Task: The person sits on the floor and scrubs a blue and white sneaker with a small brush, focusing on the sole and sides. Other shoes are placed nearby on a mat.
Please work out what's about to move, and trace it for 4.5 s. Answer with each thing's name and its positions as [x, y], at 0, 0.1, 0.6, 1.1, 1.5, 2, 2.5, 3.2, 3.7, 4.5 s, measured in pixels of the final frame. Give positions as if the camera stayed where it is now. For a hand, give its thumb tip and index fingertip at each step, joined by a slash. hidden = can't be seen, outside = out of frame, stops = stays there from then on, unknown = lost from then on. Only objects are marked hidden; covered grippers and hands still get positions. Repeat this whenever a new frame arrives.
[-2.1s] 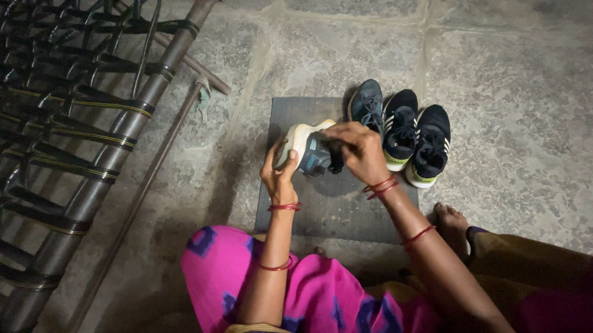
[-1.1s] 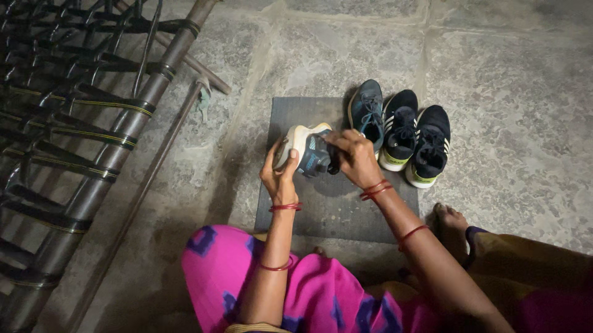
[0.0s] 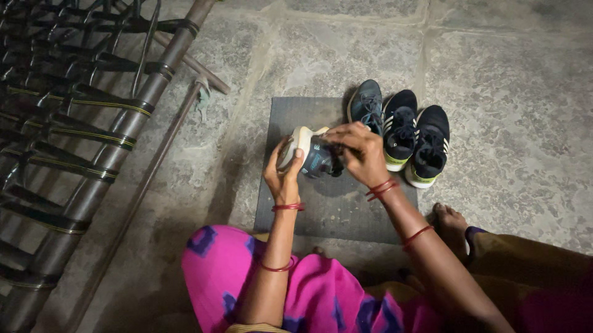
small dark scrubbing brush: [335, 150] [328, 155] [344, 148] [343, 146] [342, 143] [351, 144] [341, 144] [344, 143] [347, 140] [350, 140]
left hand: [300, 151]/[287, 139] [300, 152]/[288, 138] [304, 155]/[293, 140] [292, 155]/[285, 139] [287, 154]/[282, 139] [272, 154]/[268, 142] [268, 153]/[266, 149] [270, 154]/[269, 150] stops
right hand: [348, 149]/[329, 139] [345, 154]/[321, 147] [354, 147]/[340, 134] [352, 148]/[340, 134] [355, 144]/[340, 129] [361, 143]/[347, 131] [346, 143]/[338, 135] [351, 144]/[342, 134] [354, 143]/[343, 127] [359, 141]/[348, 125]

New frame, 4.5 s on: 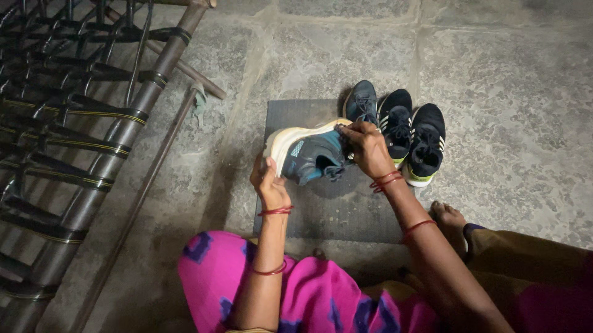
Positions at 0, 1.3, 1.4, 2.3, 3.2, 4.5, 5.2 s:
small dark scrubbing brush: [345, 141] [373, 133] [366, 135] [359, 135] [343, 135] [344, 138] [341, 152]
left hand: [269, 159]/[267, 153] [244, 157]/[258, 145] [244, 158]/[258, 146] [238, 160]/[256, 145] [240, 162]/[258, 146] [245, 160]/[263, 148] [246, 161]/[261, 151]
right hand: [353, 142]/[342, 126] [375, 131]/[371, 121] [370, 132]/[367, 121] [366, 146]/[357, 131] [346, 144]/[341, 129] [353, 149]/[345, 132] [349, 144]/[344, 131]

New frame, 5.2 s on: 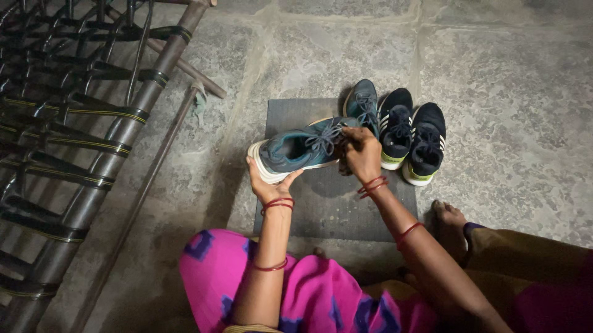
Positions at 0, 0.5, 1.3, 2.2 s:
right hand: [350, 143]/[345, 130] [342, 147]/[335, 139] [343, 146]/[338, 137] [344, 148]/[341, 133]

